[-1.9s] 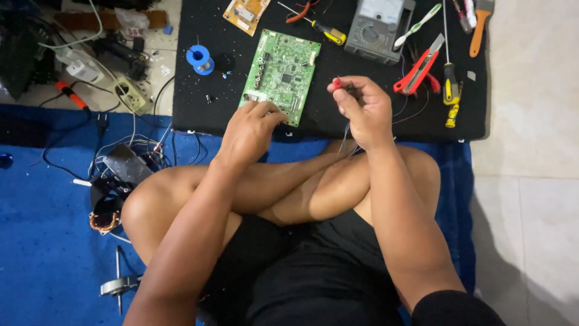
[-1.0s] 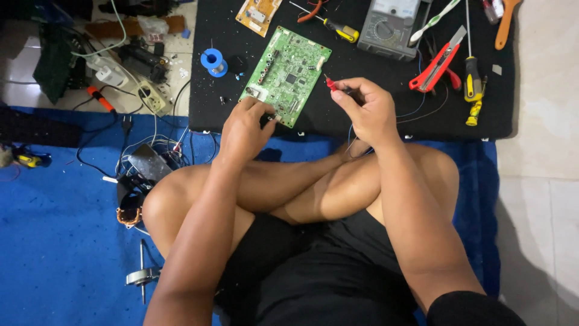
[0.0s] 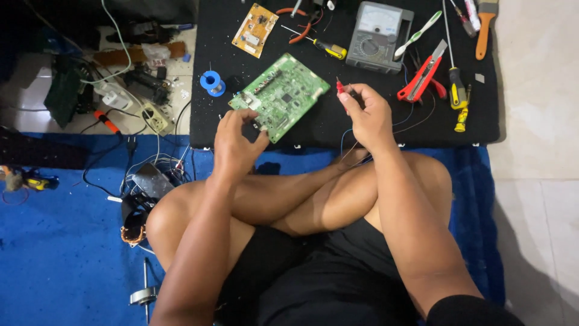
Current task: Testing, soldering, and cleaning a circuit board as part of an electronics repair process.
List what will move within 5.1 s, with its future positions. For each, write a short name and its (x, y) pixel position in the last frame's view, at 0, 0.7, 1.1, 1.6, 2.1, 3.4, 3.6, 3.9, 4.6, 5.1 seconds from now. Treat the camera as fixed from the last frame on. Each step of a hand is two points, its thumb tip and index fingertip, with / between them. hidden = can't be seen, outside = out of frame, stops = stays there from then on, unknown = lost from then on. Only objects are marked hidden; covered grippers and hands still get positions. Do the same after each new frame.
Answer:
green circuit board: (280, 96) (301, 101) (300, 101) (305, 91) stops
red multimeter probe: (341, 90) (339, 92) (334, 94) (309, 120) (230, 111) (232, 112) (233, 106) (240, 103) (249, 106) (254, 109)
black multimeter probe: (355, 96) (354, 99) (351, 101) (322, 116) hidden (373, 96) (367, 97) (360, 98) (339, 99) (319, 112)
left hand: (266, 135)/(255, 117) (253, 113)/(252, 107) (254, 114)/(253, 109) (285, 120)/(294, 109) (236, 109)/(237, 98) (249, 106)/(257, 104) (247, 101)/(255, 100) (249, 100)/(257, 96) (261, 105)/(260, 97) (264, 104)/(266, 101)
right hand: (341, 95)/(340, 95) (339, 97)/(339, 95) (335, 101)/(336, 99) (309, 119)/(307, 114) (365, 80)/(361, 79) (360, 96)/(356, 94) (356, 97)/(353, 93) (381, 110)/(369, 85) (323, 100)/(317, 98) (306, 109)/(304, 107)

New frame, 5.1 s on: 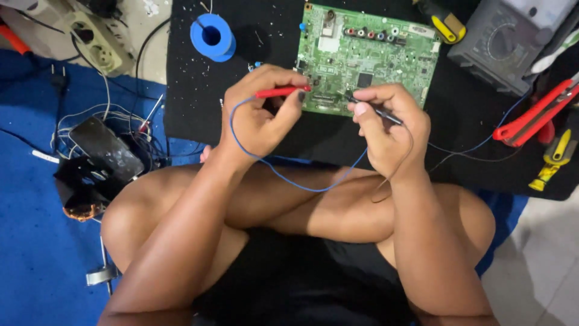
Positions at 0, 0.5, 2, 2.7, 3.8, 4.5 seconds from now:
red multimeter probe: (282, 91) (298, 100) (290, 80) (292, 91) (294, 96) (293, 98)
black multimeter probe: (380, 112) (369, 108) (382, 97) (370, 117) (356, 123) (353, 128)
left hand: (303, 89)/(306, 81) (305, 95)/(320, 89) (302, 81)/(310, 67) (310, 91)/(299, 86) (307, 98)/(301, 94) (304, 100)/(299, 97)
right hand: (360, 101)/(357, 94) (350, 98)/(342, 88) (365, 89)/(352, 83) (344, 110)/(344, 103) (332, 112)/(332, 110) (330, 115)/(331, 114)

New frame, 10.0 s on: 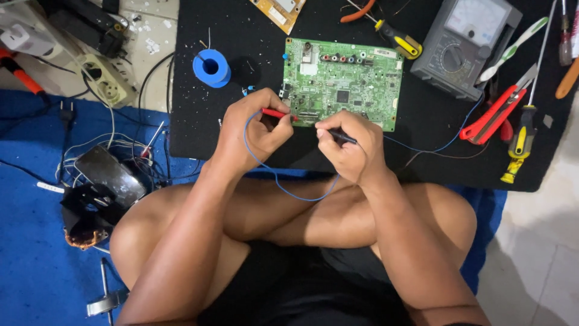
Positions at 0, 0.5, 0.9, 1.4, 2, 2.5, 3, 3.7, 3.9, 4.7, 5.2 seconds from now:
red multimeter probe: (278, 114) (278, 114) (212, 95) (308, 132) (408, 82) (461, 92) (504, 105) (444, 118) (457, 120) (469, 80) (469, 80)
black multimeter probe: (339, 136) (338, 137) (340, 137) (349, 139) (411, 107) (446, 120) hidden hidden hidden hidden (412, 103)
tiny electronic component: (244, 92) (244, 92) (244, 92) (244, 92) hidden hidden hidden hidden hidden hidden (307, 121)
left hand: (290, 117)/(285, 112) (289, 117)/(284, 114) (230, 88)/(218, 91) (313, 132)/(314, 125) (247, 85)/(255, 77) (244, 93)/(255, 90) (229, 135)/(232, 132) (290, 174)/(295, 170) (297, 180)/(306, 175) (305, 121)/(301, 98) (309, 115)/(306, 88)
right hand: (316, 129)/(316, 125) (314, 128)/(316, 125) (314, 129)/(317, 126) (321, 123)/(322, 114) (395, 91)/(399, 79) (441, 98)/(444, 89) (502, 118)/(508, 111) (438, 147)/(459, 121) (427, 145)/(442, 122) (353, 116)/(359, 112) (318, 123)/(317, 118)

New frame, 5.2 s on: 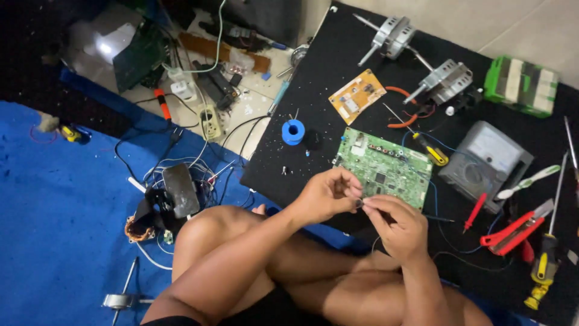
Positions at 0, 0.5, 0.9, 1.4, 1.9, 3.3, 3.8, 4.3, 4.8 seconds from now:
red multimeter probe: (475, 212) (475, 212) (475, 212) (475, 212) (475, 212) (477, 198) (461, 214) (409, 208) (360, 215)
tiny electronic component: (360, 203) (368, 201) (375, 198) (372, 196) (380, 198) (366, 183) (348, 168) (359, 177) (356, 183)
left hand: (358, 203)/(360, 185) (364, 203)/(366, 188) (366, 201)/(363, 189) (364, 201)/(362, 189) (362, 197)/(362, 190) (358, 185)/(362, 177) (344, 169)/(343, 165) (354, 180)/(351, 172) (349, 183)/(348, 175)
right hand: (366, 207)/(366, 203) (373, 202)/(372, 200) (382, 200)/(376, 197) (375, 200)/(375, 197) (386, 202)/(387, 199) (468, 203)/(482, 199) (450, 214)/(452, 207) (403, 216)/(401, 202) (379, 215)/(370, 196)

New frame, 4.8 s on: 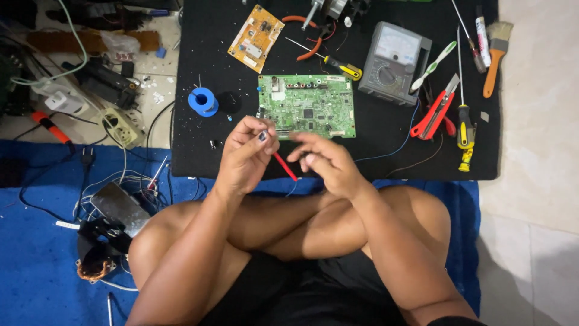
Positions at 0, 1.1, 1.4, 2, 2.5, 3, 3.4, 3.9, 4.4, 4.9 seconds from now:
red multimeter probe: (283, 164) (290, 156) (296, 160) (316, 154) (317, 152) (317, 151) (318, 152) hidden hidden hidden
black multimeter probe: hidden (295, 152) (294, 151) (304, 141) (306, 141) stops
tiny electronic component: (269, 132) (275, 141) (274, 133) (290, 137) (297, 143) stops
left hand: (265, 135)/(261, 126) (271, 145)/(266, 137) (272, 134)/(267, 129) (289, 142)/(286, 132) (295, 148)/(294, 136) (296, 149)/(295, 139) (299, 150)/(298, 141) (300, 152)/(299, 142) (295, 148)/(293, 137) (298, 150)/(294, 141)
right hand: (308, 155)/(293, 139) (292, 158)/(295, 145) (299, 163)/(294, 150) (303, 158)/(303, 146) (304, 153)/(304, 136) stops

